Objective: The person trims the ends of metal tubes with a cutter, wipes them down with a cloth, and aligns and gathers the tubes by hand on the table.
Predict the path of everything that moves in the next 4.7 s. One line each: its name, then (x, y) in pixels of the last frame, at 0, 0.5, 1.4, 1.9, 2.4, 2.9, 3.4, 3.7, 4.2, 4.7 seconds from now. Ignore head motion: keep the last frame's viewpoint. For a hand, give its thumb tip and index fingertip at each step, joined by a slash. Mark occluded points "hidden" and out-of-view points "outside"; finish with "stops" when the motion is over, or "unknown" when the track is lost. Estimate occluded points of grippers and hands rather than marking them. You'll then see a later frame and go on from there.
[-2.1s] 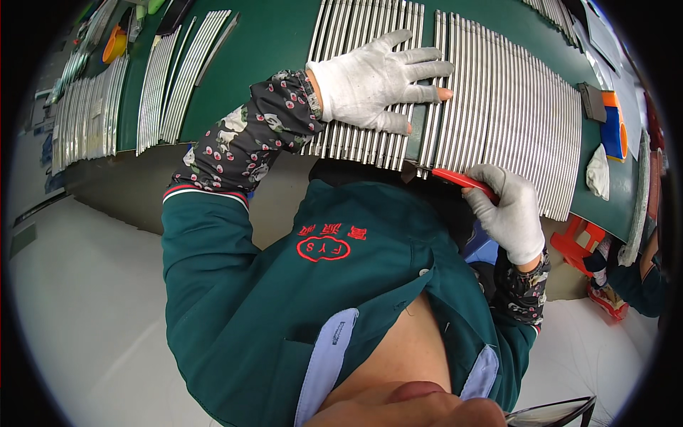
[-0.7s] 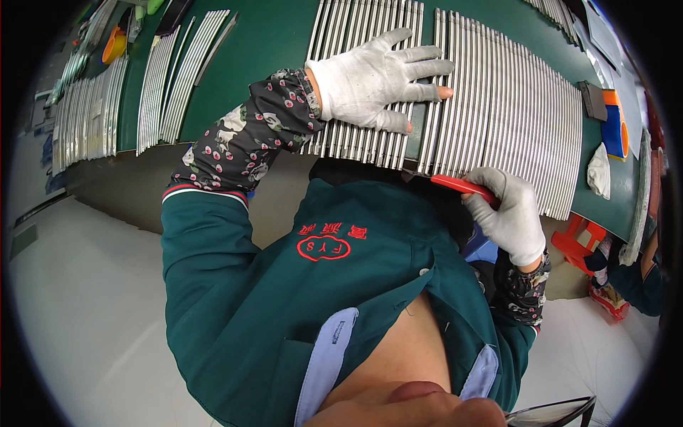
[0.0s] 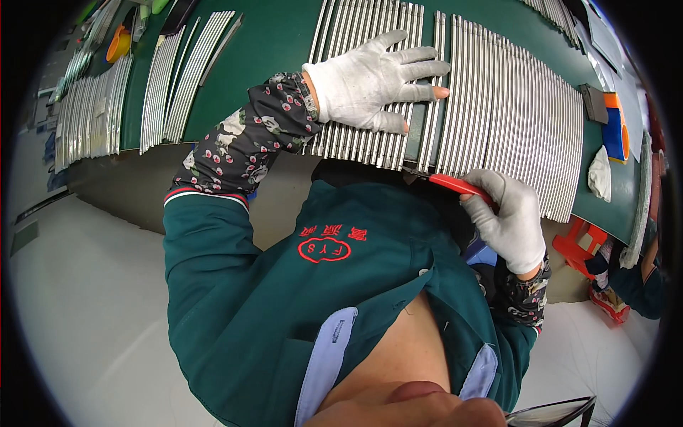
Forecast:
red-handled cutter: (450, 183) (451, 178) (449, 176) (452, 177) (398, 211) (387, 206) (375, 209) (376, 209) (386, 210) (377, 206)
left hand: (408, 129)/(446, 91) (409, 129)/(447, 92) (410, 131)/(450, 92) (408, 131)/(446, 90) (420, 134)/(457, 93) (415, 134)/(454, 94) (408, 133)/(446, 92) (401, 130)/(438, 88) (403, 133)/(441, 87) (421, 131)/(461, 98)
right hand: (463, 201)/(466, 186) (465, 194)/(468, 180) (463, 191)/(468, 178) (467, 194)/(474, 181) (409, 225)/(408, 185) (397, 222)/(394, 173) (387, 221)/(381, 167) (388, 222)/(383, 170) (396, 224)/(393, 176) (389, 221)/(388, 171)

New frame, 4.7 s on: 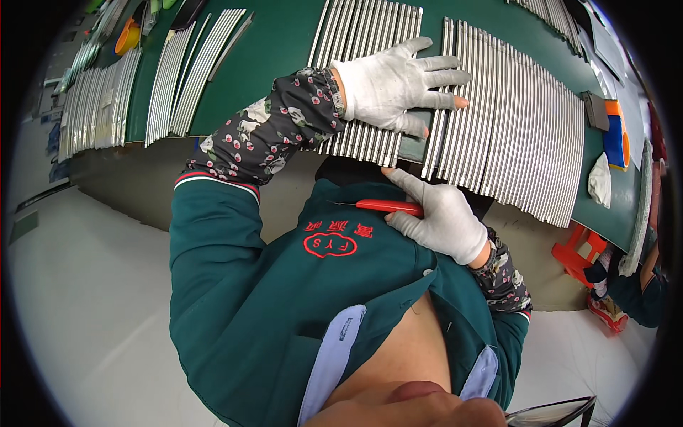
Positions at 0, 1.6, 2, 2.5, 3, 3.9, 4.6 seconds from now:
red-handled cutter: (379, 205) (389, 205) (440, 194) (463, 183) (503, 175) (446, 220) (461, 229)
row of metal tubes: (361, 81) (374, 82) (373, 83) (371, 82) (375, 83) (397, 86) (400, 83)
left hand: (424, 134)/(464, 102) (412, 141)/(452, 104) (404, 139)/(441, 100) (402, 140)/(435, 97) (417, 140)/(442, 94) (424, 171)/(475, 135) (412, 212)/(457, 183)
right hand: (391, 220)/(391, 171) (402, 220)/(401, 170) (451, 210)/(458, 193) (474, 197)/(480, 184) (507, 190)/(513, 178) (461, 234)/(462, 207) (470, 240)/(473, 219)

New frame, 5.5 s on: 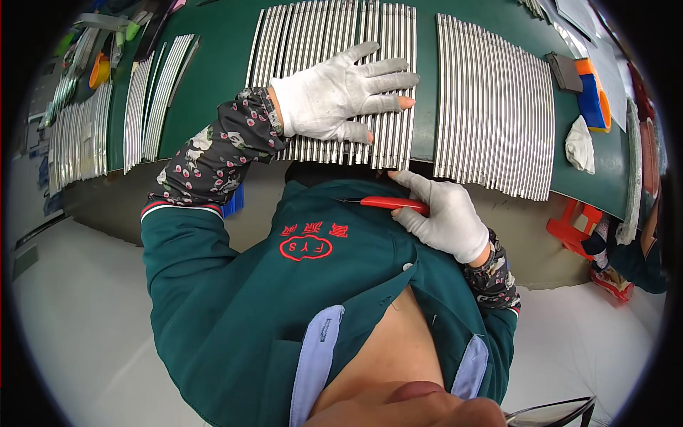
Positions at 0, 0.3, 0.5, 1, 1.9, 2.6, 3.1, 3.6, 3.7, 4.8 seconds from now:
red-handled cutter: (384, 203) (380, 199) (370, 208) (383, 213) (421, 199) (414, 200) (431, 211) (421, 225) (422, 205) (563, 187)
row of metal tubes: (331, 81) (329, 82) (328, 83) (333, 81) (357, 81) (361, 82) (356, 81) (354, 83) (350, 82) (393, 85)
right hand: (395, 215)/(396, 175) (391, 211)/(391, 173) (383, 216)/(378, 176) (394, 223)/(389, 191) (428, 213)/(427, 181) (423, 212)/(423, 182) (441, 224)/(441, 193) (427, 228)/(424, 180) (424, 225)/(426, 186) (546, 189)/(548, 181)

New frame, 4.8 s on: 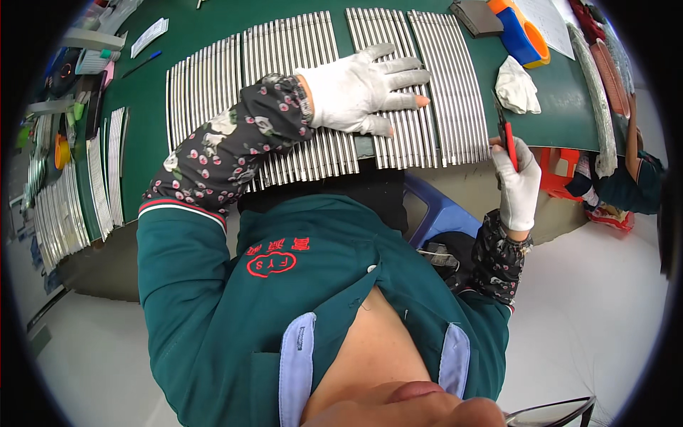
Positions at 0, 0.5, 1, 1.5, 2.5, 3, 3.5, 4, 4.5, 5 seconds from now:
red-handled cutter: (508, 137) (496, 84) (486, 85) (495, 92) stops
white cloth: (516, 86) (516, 86) (516, 86) (546, 84) (198, 56) (173, 65) (217, 104) (239, 198) (170, 127) (174, 196)
row of metal tubes: (293, 98) (293, 93) (292, 89) (285, 98) (259, 98) (259, 99) (262, 99) (222, 108) (281, 102) (275, 99)
left hand: (392, 138)/(423, 97) (360, 142)/(393, 92) (299, 177)/(323, 113) (223, 155)/(195, 116) (241, 192)/(243, 171) (246, 199)/(247, 178) (242, 203)/(243, 187) (180, 151)/(187, 113) (219, 81)/(225, 51) (212, 82)/(221, 51)
right hand: (489, 145)/(492, 137) (501, 104)/(510, 89) (469, 117)/(479, 108) (551, 79)/(550, 72) (215, 99)/(190, 102) (193, 84)/(164, 94) (231, 86)/(205, 84) (267, 167)/(216, 181) (202, 160)/(167, 167) (212, 214)/(184, 229)

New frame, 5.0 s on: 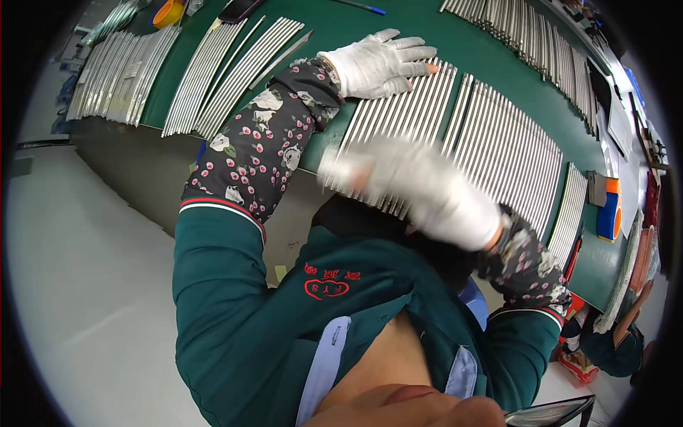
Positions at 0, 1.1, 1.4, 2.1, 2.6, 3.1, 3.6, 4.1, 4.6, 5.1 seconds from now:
white cloth: (337, 169) (486, 82) (462, 72) (543, 94) (470, 78) (407, 176) (497, 132) (397, 251) (411, 208) (583, 173)
left hand: (403, 83)/(434, 67) (405, 244)/(438, 248) (408, 239)/(440, 246) (424, 259)/(476, 245) (418, 259)/(450, 267) (415, 259)/(447, 258) (403, 261)/(449, 255) (456, 107)/(483, 91) (459, 109)/(484, 93) (460, 257)/(503, 238)
right hand: (381, 223)/(344, 218) (486, 122)/(464, 92) (457, 115)/(436, 92) (551, 114)/(546, 93) (461, 129)/(441, 101) (448, 157)/(414, 134) (531, 126)/(510, 102) (436, 257)/(413, 248) (441, 231)/(416, 217) (595, 190)/(596, 166)

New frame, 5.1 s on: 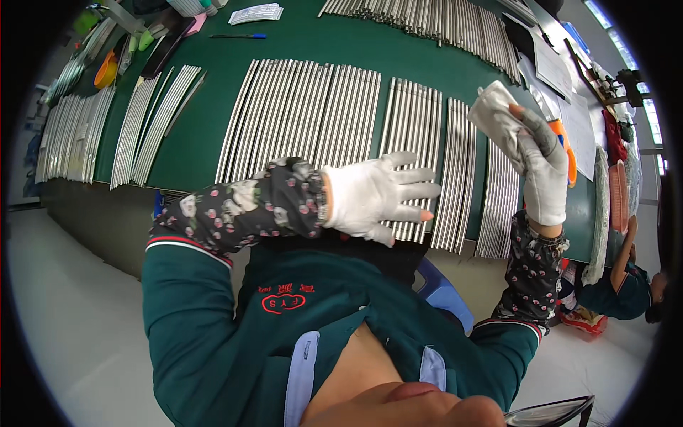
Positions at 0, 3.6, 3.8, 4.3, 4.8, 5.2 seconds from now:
white cloth: (498, 120) (447, 164) (475, 137) (430, 185) (480, 199) (503, 248)
left hand: (385, 246)/(427, 216) (383, 278)/(436, 274) (430, 137)/(467, 125) (443, 140)/(466, 123) (444, 138)/(469, 120) (470, 172)/(506, 152)
right hand: (518, 132)/(512, 107) (473, 187)/(458, 157) (495, 157)/(483, 132) (440, 221)/(423, 208) (492, 229)/(488, 210) (518, 284)/(520, 272)

